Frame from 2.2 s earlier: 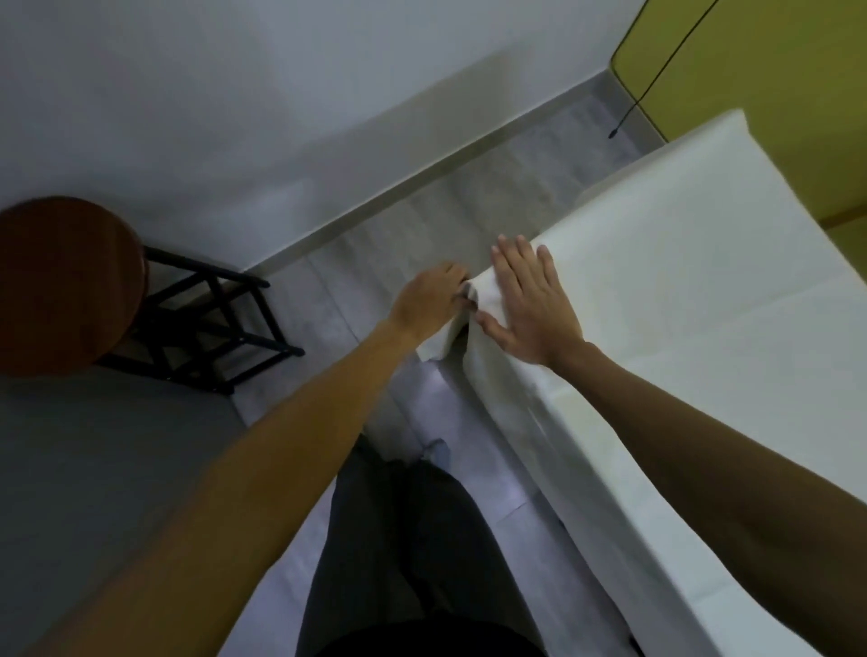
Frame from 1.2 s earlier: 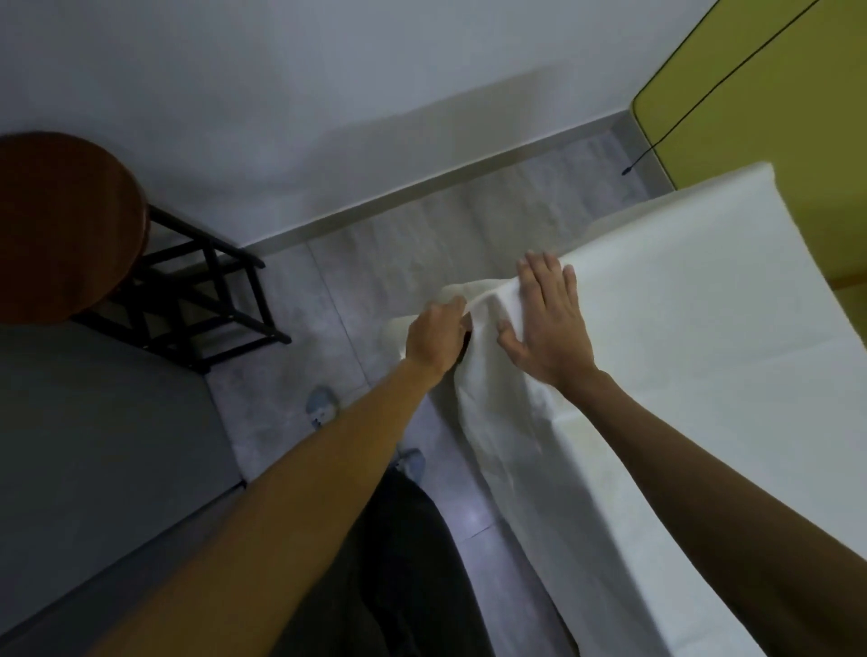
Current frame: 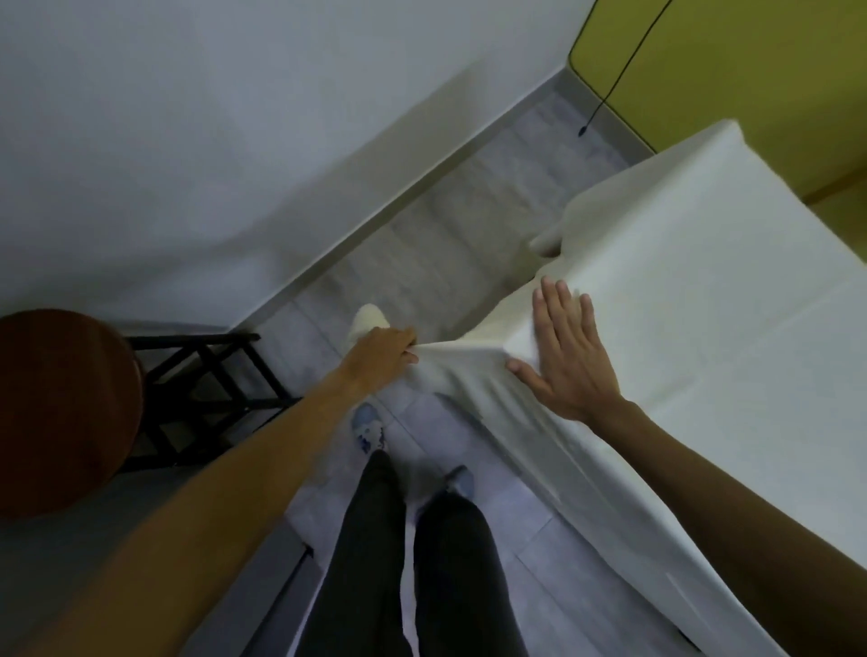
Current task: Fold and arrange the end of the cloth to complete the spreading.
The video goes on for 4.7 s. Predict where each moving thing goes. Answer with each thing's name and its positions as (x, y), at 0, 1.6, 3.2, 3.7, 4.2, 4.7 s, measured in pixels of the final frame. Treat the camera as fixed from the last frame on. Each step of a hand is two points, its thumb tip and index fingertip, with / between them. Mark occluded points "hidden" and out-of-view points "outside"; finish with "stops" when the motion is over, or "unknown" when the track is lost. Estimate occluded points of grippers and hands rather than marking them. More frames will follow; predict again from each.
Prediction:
white tablecloth: (704, 359) (694, 396) (740, 374) (735, 377) (729, 379) (715, 380)
left hand: (416, 350)/(404, 349) (506, 305)/(504, 320) (477, 326)/(480, 314) unknown
right hand: (510, 354)/(543, 293) (489, 315)/(554, 281) (497, 315)/(552, 282) unknown

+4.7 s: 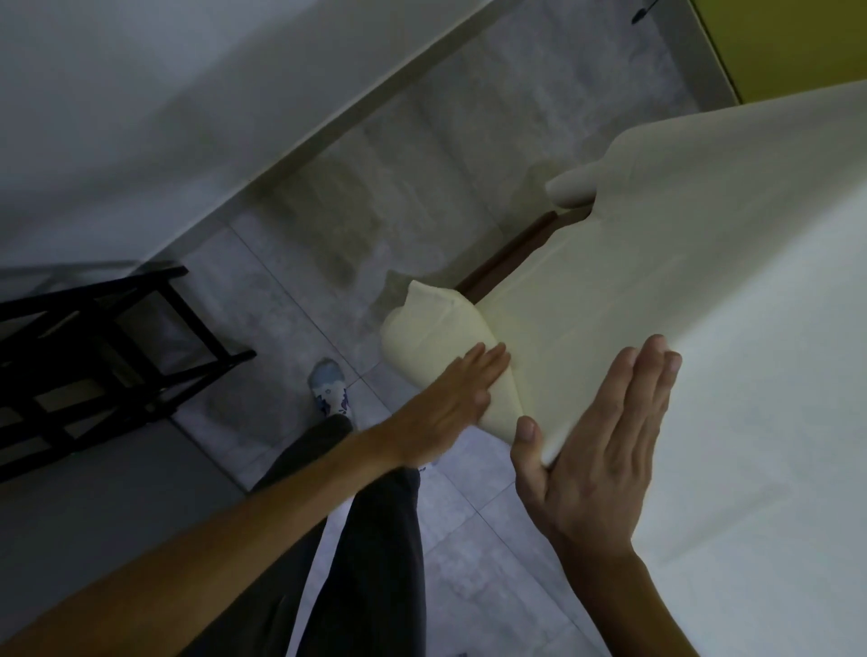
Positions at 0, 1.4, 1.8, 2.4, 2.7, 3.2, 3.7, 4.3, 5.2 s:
white tablecloth: (738, 393) (747, 377) (743, 380) (754, 382) (766, 419) (824, 501) stops
left hand: (492, 401)/(505, 355) (440, 348)/(434, 355) (498, 396)/(515, 357) (496, 337)/(506, 314) (458, 367)/(468, 338) (637, 426)/(671, 355) (675, 445)/(718, 380) (787, 344)/(830, 279) outside
right hand: (539, 398)/(631, 352) (537, 401)/(634, 351) (536, 404)/(628, 351) (536, 399)/(634, 352) (528, 407)/(631, 348) (666, 453)/(716, 437) (847, 562)/outside outside outside

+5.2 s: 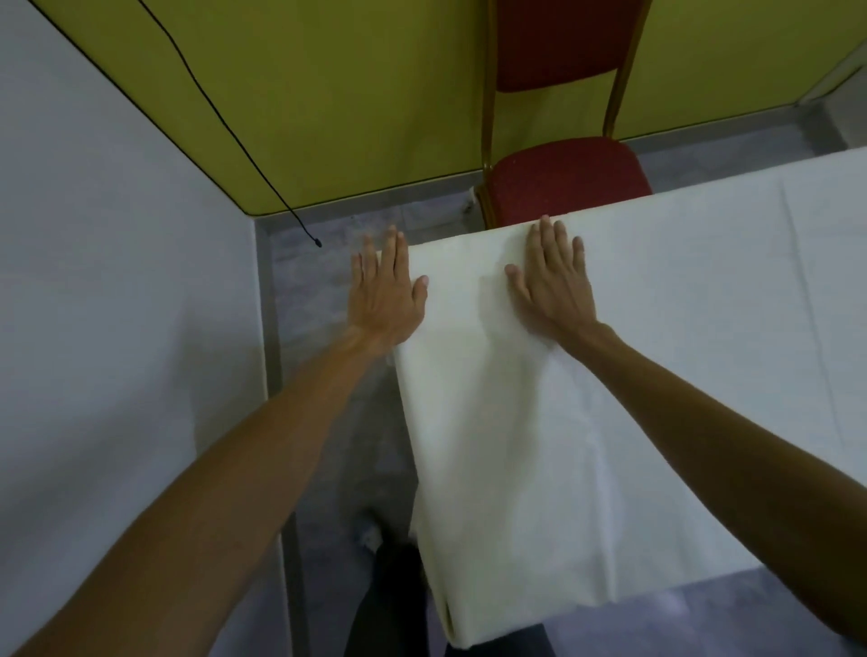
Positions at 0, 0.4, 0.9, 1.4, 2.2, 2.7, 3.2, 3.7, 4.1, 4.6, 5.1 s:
white tablecloth: (630, 393) (630, 393) (630, 393) (630, 393) (630, 393) (630, 393) (630, 393) (553, 387) (559, 385) (565, 379) (556, 375)
left hand: (422, 279)/(395, 239) (400, 284)/(395, 244) (393, 271)/(407, 239) (369, 267)/(377, 226) (401, 304)/(381, 283) (394, 347)/(382, 319) (373, 269)/(382, 243) (373, 278)/(365, 276) (374, 305)/(380, 290) (379, 329)/(381, 311) (384, 346)/(378, 326)
right hand: (513, 267)/(540, 228) (426, 304)/(469, 269) (416, 305)/(468, 268) (389, 241)/(457, 219) (394, 243)/(454, 217) (397, 244)/(455, 216) (397, 243)/(456, 217) (396, 242)/(456, 216) (395, 240)/(453, 216) (377, 255)/(438, 215) (368, 246)/(423, 218)

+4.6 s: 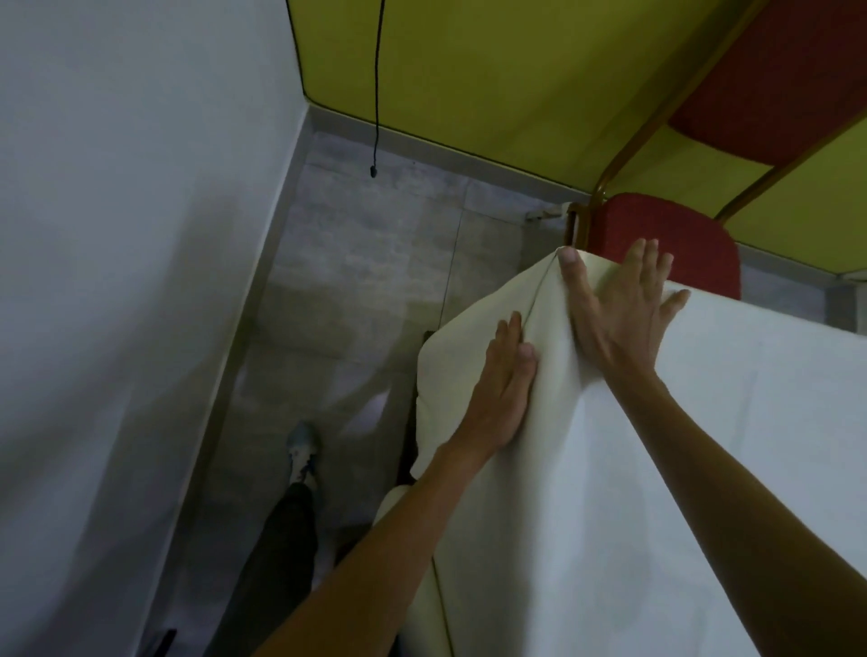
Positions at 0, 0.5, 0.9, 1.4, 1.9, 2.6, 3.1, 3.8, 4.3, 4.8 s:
white tablecloth: (650, 474) (637, 466) (638, 476) (637, 499) (636, 481) (635, 471) (629, 462) (622, 460) (631, 459) (629, 454)
left hand: (533, 345)/(511, 313) (523, 367)/(508, 332) (512, 369)/(499, 341) (473, 401)/(469, 413) (484, 328)/(455, 320) (551, 233)/(548, 218) (508, 226)/(519, 224) (519, 267)/(521, 247) (541, 245)/(534, 221) (535, 217)/(531, 194)
right hand: (573, 252)/(648, 238) (560, 233)/(617, 231) (591, 234)/(626, 232) (597, 234)/(624, 232) (588, 233)/(629, 232) (594, 237)/(629, 237) (593, 240)/(620, 242) (565, 236)/(587, 238) (563, 237)/(622, 218) (564, 240)/(633, 220)

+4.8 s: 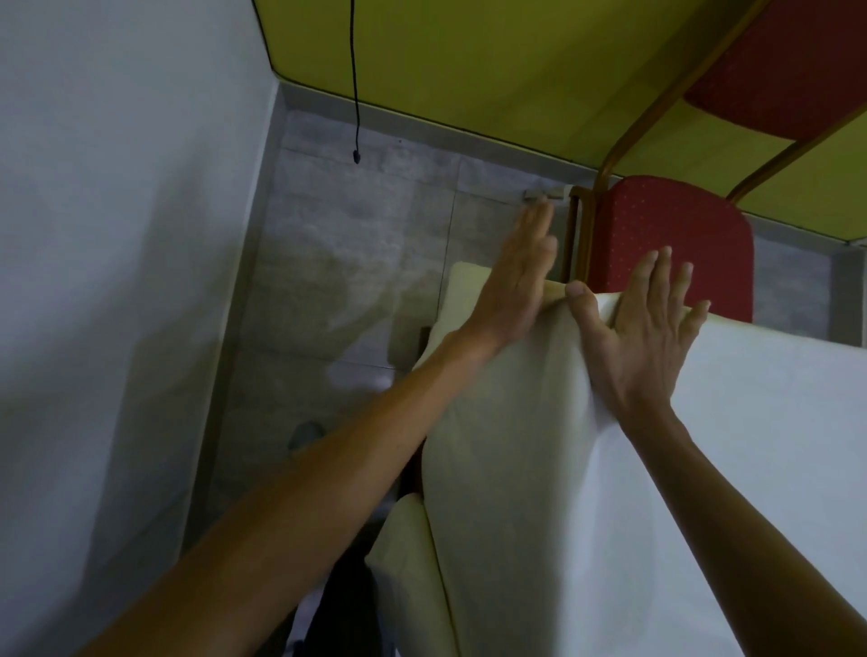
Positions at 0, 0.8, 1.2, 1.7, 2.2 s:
white tablecloth: (643, 481) (636, 486) (633, 492) (728, 551) (728, 551)
left hand: (545, 249)/(539, 216) (553, 251)/(540, 220) (517, 292)/(509, 281) (657, 336)/(663, 284) (690, 386)/(700, 317)
right hand: (582, 284)/(658, 249) (582, 284)/(659, 251) (581, 283)/(660, 252) (677, 366)/(736, 348) (858, 539)/outside

